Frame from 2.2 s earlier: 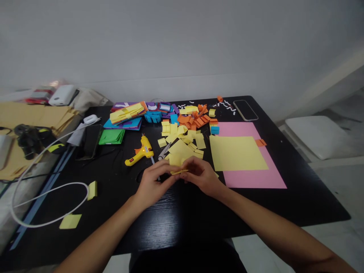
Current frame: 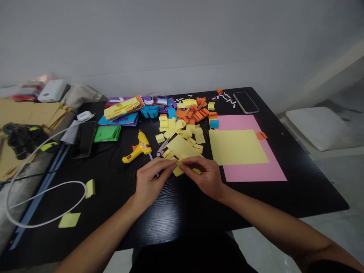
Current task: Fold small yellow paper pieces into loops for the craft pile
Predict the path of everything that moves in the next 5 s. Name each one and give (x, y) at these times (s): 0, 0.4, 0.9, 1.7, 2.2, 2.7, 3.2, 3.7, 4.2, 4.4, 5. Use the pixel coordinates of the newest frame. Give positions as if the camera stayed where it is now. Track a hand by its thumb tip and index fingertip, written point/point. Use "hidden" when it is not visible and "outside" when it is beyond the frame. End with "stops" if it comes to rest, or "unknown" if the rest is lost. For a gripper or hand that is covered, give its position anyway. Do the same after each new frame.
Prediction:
left hand: (174, 167)/(179, 163) (175, 166)/(177, 161) (173, 165)/(174, 166) (168, 162)/(169, 163) (169, 161)/(170, 163) (174, 162)/(171, 166) (174, 161)/(171, 167) (173, 161)/(171, 165) (173, 161)/(171, 166) (175, 161)/(172, 169) (175, 165)/(176, 165)
right hand: (180, 167)/(180, 165) (181, 167)/(178, 167) (180, 169)/(180, 166) (178, 168)/(182, 164) (177, 167)/(180, 167) (180, 162)/(182, 160) (180, 169)/(179, 164) (182, 167)/(180, 163) (181, 164)/(185, 159) (178, 171)/(179, 165) (178, 167)/(180, 165)

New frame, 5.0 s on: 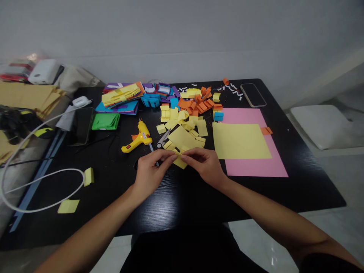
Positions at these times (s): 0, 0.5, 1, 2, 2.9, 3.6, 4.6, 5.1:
small yellow paper piece: (178, 155) (179, 156) (179, 157) (176, 157) (177, 155) (179, 151) (178, 166) (177, 169)
left hand: (176, 157)/(177, 156) (175, 158)/(175, 161) (177, 159)/(177, 160) (168, 152)/(169, 154) (170, 150)/(169, 152) (172, 153)/(170, 160) (176, 159)/(174, 165) (176, 159)/(175, 164)

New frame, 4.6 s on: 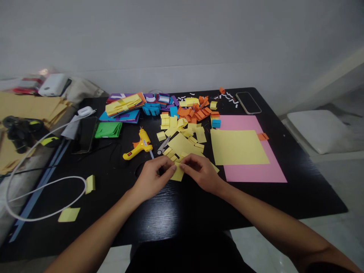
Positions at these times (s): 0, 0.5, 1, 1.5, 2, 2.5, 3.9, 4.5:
small yellow paper piece: (177, 172) (177, 175) (177, 176) (178, 178) (178, 177) (180, 175) (178, 162) (177, 170)
left hand: (176, 165)/(174, 172) (176, 166)/(175, 170) (176, 167)/(176, 171) (177, 168)/(176, 173) (177, 168)/(177, 172) (176, 168)/(176, 171) (175, 164)/(174, 155) (176, 165)/(177, 161)
right hand: (179, 166)/(180, 168) (179, 168)/(181, 170) (181, 169)/(182, 171) (180, 171)/(182, 172) (179, 171)/(182, 172) (180, 169)/(182, 171) (181, 166)/(183, 162) (181, 164)/(180, 161)

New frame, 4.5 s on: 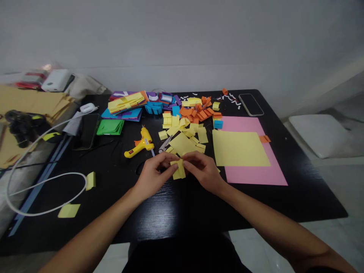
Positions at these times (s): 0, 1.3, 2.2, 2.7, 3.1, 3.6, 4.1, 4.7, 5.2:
left hand: (177, 164)/(178, 160) (179, 167)/(180, 166) (181, 169)/(183, 167) (180, 166)/(180, 167) (179, 164)/(179, 165) (178, 164)/(179, 165) (179, 164)/(179, 164) (178, 166)/(180, 162) (179, 168)/(180, 166)
right hand: (183, 163)/(182, 160) (182, 165)/(180, 162) (182, 164)/(182, 161) (181, 166)/(181, 163) (181, 166)/(181, 163) (181, 167)/(179, 162) (183, 170)/(180, 161) (183, 169)/(181, 167) (182, 170)/(180, 167)

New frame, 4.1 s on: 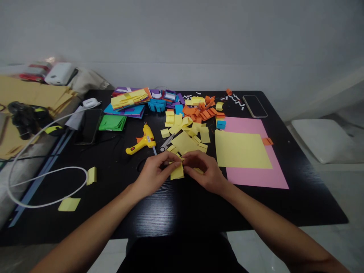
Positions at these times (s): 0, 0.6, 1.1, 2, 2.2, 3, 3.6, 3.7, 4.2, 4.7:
right hand: (184, 169)/(182, 160) (184, 168)/(183, 166) (183, 169)/(182, 166) (184, 171)/(181, 168) (185, 169)/(182, 166) stops

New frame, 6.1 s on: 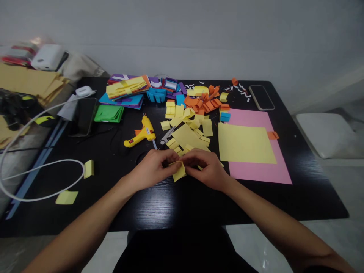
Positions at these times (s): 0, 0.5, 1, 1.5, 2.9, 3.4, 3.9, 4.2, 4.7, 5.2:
small yellow paper piece: (179, 171) (182, 166) (183, 166) (183, 167) (188, 158) (189, 159) (188, 163) (186, 158) (186, 156) (184, 160)
left hand: (180, 163)/(178, 167) (179, 158)/(179, 155) (177, 160)/(183, 161) (178, 159)/(179, 160) (182, 159)/(180, 155) (180, 158)/(181, 161) (180, 160)/(180, 164) (178, 157)/(178, 161) (182, 158)/(183, 163) (181, 160)/(181, 164)
right hand: (183, 168)/(179, 162) (184, 160)/(180, 156) (184, 160)/(182, 157) (183, 161)/(182, 156) (185, 160)/(185, 154) (186, 161)/(187, 154) (189, 160)/(185, 160) (194, 162)/(191, 155) (186, 158)/(189, 154) (187, 161)/(186, 161)

